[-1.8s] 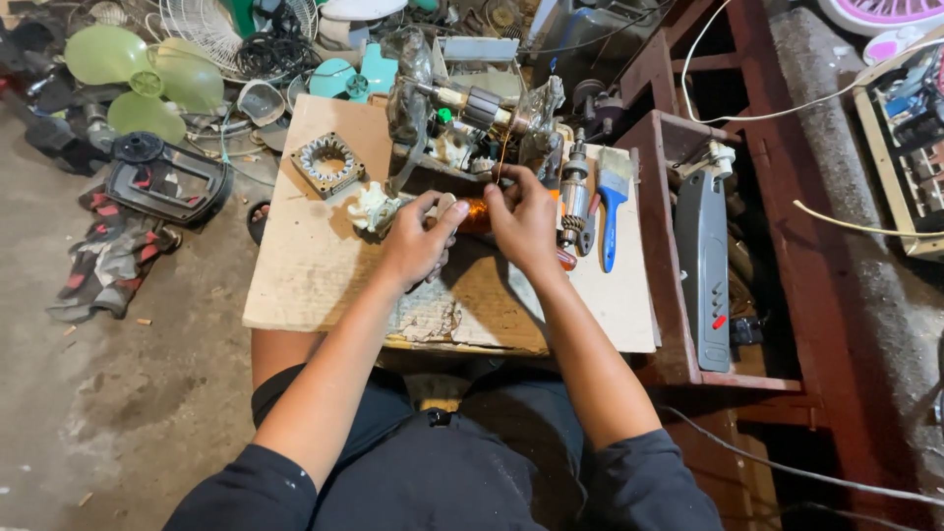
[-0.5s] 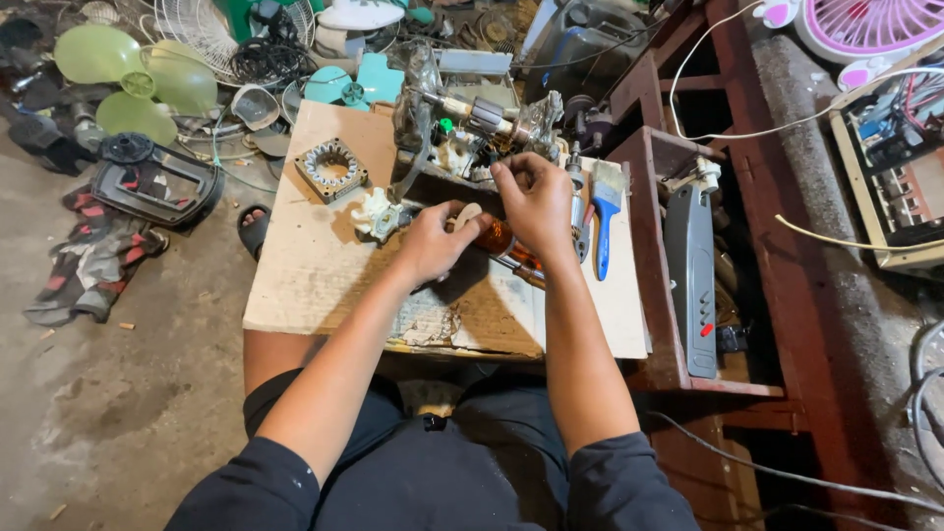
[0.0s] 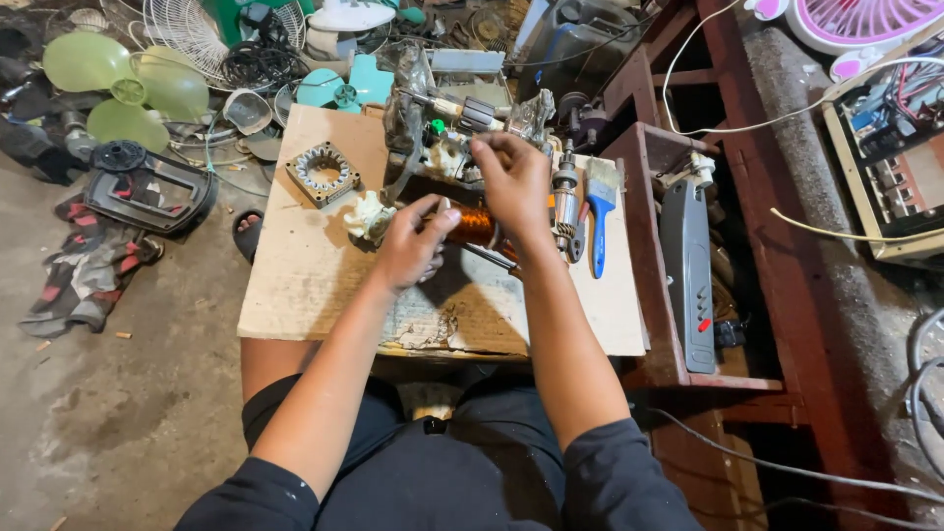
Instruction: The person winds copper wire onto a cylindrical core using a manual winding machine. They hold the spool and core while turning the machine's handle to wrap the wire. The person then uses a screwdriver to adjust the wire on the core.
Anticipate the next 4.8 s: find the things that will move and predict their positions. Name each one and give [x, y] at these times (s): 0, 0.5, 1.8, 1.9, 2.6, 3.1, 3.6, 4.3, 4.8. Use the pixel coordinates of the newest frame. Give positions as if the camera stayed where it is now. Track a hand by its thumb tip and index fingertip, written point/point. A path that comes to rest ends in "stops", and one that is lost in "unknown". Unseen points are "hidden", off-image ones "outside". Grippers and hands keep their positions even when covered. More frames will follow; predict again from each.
spool of copper wire: [470, 226] [454, 269] [459, 216] [457, 216] [456, 214] [471, 223] [478, 230] [447, 245] [453, 256]
left hand: [455, 206]/[453, 214] [433, 265]/[458, 247] [468, 223]/[437, 232] [465, 223]/[434, 232] [462, 222]/[437, 234] [476, 233]/[447, 239] [482, 241]/[455, 242] [460, 250]/[448, 242] [468, 269]/[470, 252]
right hand: [478, 139]/[474, 137] [457, 218]/[453, 211] [467, 239]/[475, 196] [469, 243]/[475, 199] [478, 188]/[478, 189] [507, 186]/[510, 192] [515, 176]/[513, 186] [438, 166]/[432, 147] [454, 194]/[450, 191]

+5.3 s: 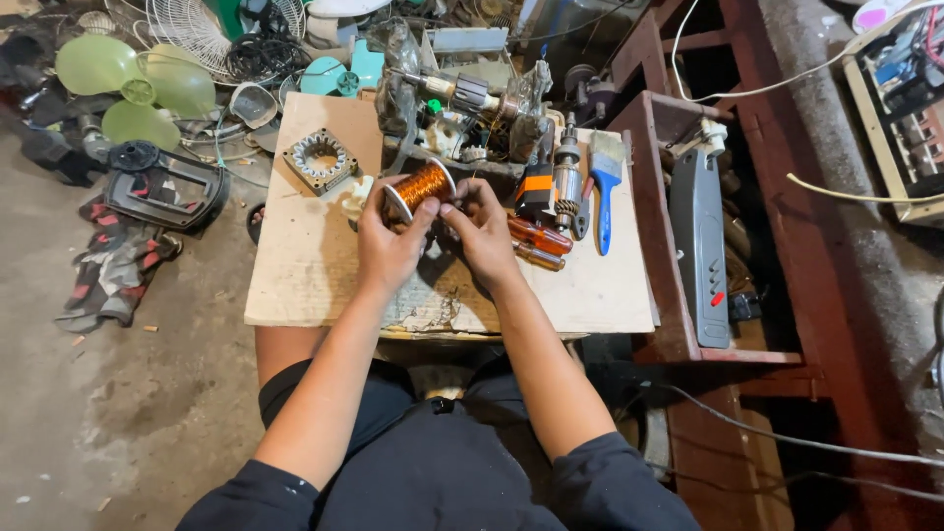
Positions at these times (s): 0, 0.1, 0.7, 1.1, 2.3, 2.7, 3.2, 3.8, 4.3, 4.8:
spool of copper wire: [420, 189] [423, 187] [440, 190] [440, 188] [464, 199] [463, 204] [463, 203] [455, 223] [418, 195] [428, 159]
left hand: [433, 200]/[411, 182] [439, 196]/[411, 175] [449, 220]/[427, 174] [436, 203]/[434, 207] [446, 172]/[443, 197] [444, 189]/[441, 210] [451, 184]/[442, 208] [444, 207]/[466, 216] [386, 182]/[425, 167] [414, 174]/[419, 178]
right hand: [445, 203]/[456, 191] [446, 199]/[460, 190] [464, 193]/[471, 188] [463, 193]/[470, 188] [489, 203]/[478, 183] [481, 159]/[491, 132] [479, 152]/[500, 140] [441, 161]/[424, 152] [460, 154]/[446, 145] [445, 183]/[461, 192]

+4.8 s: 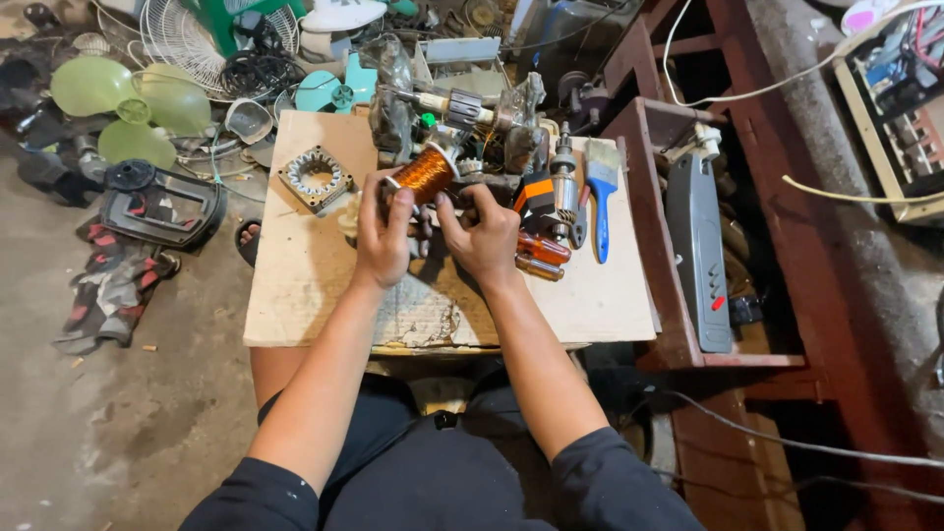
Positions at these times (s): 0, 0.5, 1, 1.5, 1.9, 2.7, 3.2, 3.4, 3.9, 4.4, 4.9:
spool of copper wire: [422, 176] [414, 174] [450, 184] [469, 202] [462, 203] [458, 236] [419, 207] [411, 208] [433, 182] [435, 183] [453, 191]
left hand: [408, 191]/[414, 194] [411, 194]/[403, 189] [452, 187]/[436, 187] [445, 179]/[444, 195] [447, 185]/[446, 200] [449, 206]/[452, 208] [407, 199]/[428, 191] [385, 201]/[410, 182] [421, 196]/[419, 191] [428, 191]/[411, 192] [441, 180]/[449, 196]
right hand: [440, 198]/[457, 206] [469, 180]/[472, 184] [460, 197]/[468, 162] [500, 167]/[487, 150] [485, 170]/[490, 152] [466, 155]/[473, 129] [435, 137]/[418, 125] [429, 142]/[412, 134] [479, 187]/[472, 185] [462, 201]/[465, 181] [442, 214]/[470, 176]

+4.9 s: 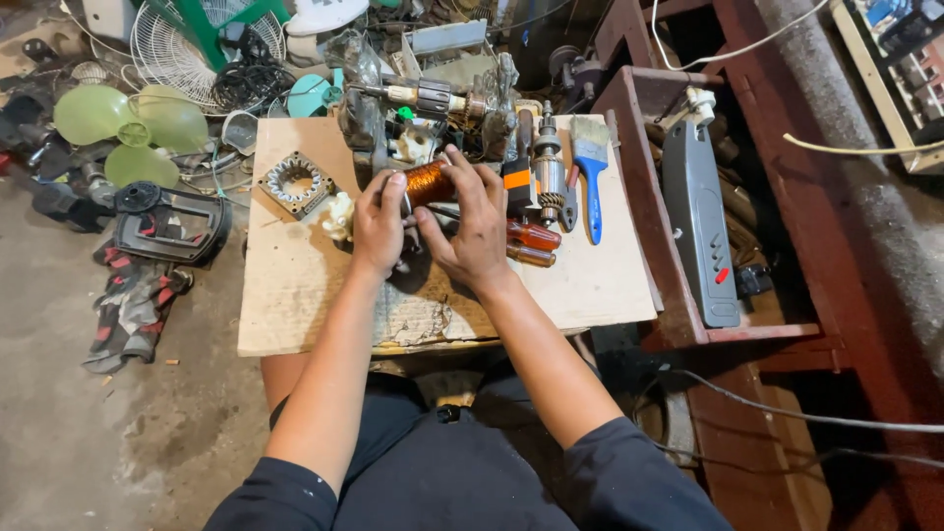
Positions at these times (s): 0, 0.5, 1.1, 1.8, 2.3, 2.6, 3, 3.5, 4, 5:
spool of copper wire: [426, 183] [435, 190] [434, 194] [423, 219] [453, 272] [446, 271] [407, 197] [394, 173] [427, 196] [393, 197]
left hand: [413, 173]/[425, 188] [437, 191]/[423, 194] [434, 189]/[422, 188] [428, 210]/[417, 211] [445, 265]/[456, 246] [448, 261]/[471, 240] [389, 205]/[406, 185] [394, 182]/[374, 181] [433, 212]/[413, 198] [374, 201]/[394, 183]
right hand: [416, 208]/[441, 166] [457, 179]/[456, 160] [447, 163]/[465, 124] [421, 141]/[386, 138] [451, 162]/[446, 142] [450, 173]/[435, 177] [451, 174]/[448, 190] [434, 187]/[434, 182] [433, 196]/[433, 157] [438, 183]/[444, 191]

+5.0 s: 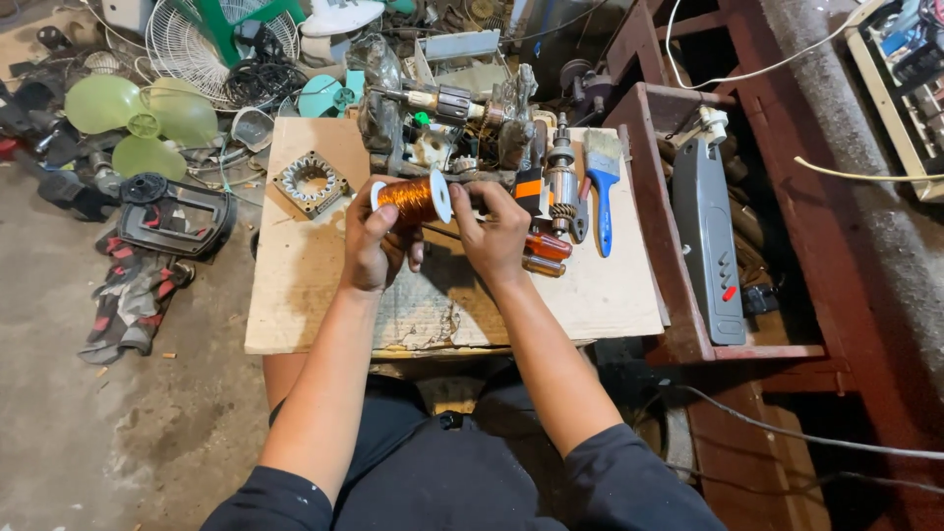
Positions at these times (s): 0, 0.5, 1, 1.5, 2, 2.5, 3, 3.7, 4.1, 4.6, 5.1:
spool of copper wire: [410, 201] [425, 173] [427, 179] [452, 194] [457, 191] [457, 186] [451, 190] [447, 197] [456, 197] [448, 203] [409, 195]
left hand: [392, 204]/[411, 187] [437, 197]/[406, 161] [436, 188]/[407, 191] [448, 179]/[441, 200] [444, 183]/[439, 195] [453, 178]/[447, 192] [458, 187]/[447, 199] [451, 189]/[441, 195] [457, 189]/[438, 206] [442, 210]/[445, 199] [387, 197]/[407, 176]
right hand: [453, 189]/[458, 197] [450, 193]/[451, 197] [446, 201]/[454, 166] [484, 185]/[470, 159] [490, 171]/[479, 140] [490, 150]/[480, 122] [463, 154]/[483, 129] [452, 157]/[471, 155] [487, 152]/[483, 134] [465, 163]/[461, 139] [432, 151]/[395, 145]

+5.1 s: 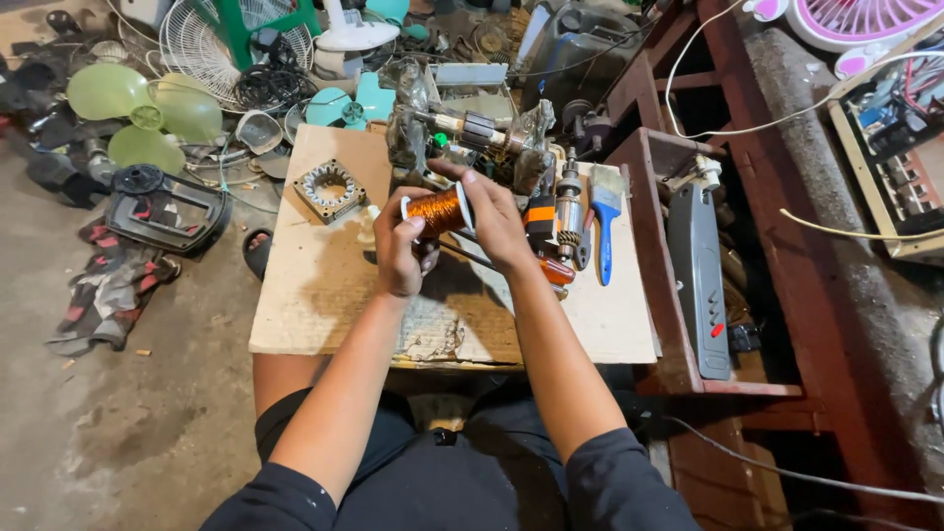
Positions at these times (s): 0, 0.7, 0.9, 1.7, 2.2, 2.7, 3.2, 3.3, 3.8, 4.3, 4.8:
spool of copper wire: [438, 212] [433, 201] [438, 187] [471, 224] [465, 225] [450, 208] [462, 195] [456, 191] [451, 194] [474, 195] [478, 194]
left hand: [420, 212]/[436, 194] [417, 207]/[427, 193] [441, 203]/[426, 191] [474, 226]/[458, 230] [460, 215]/[464, 214] [435, 211]/[444, 202] [461, 208]/[446, 196] [457, 207]/[439, 196] [463, 205]/[435, 214] [470, 182]/[455, 206] [467, 168]/[454, 199]
right hand: [466, 173]/[430, 164] [491, 213]/[469, 228] [487, 225]/[473, 207] [508, 180]/[487, 163] [503, 168]/[455, 156] [498, 188]/[457, 214] [488, 222]/[482, 206] [475, 229]/[480, 200] [473, 239]/[482, 188] [488, 231]/[512, 184] [480, 220]/[501, 168]

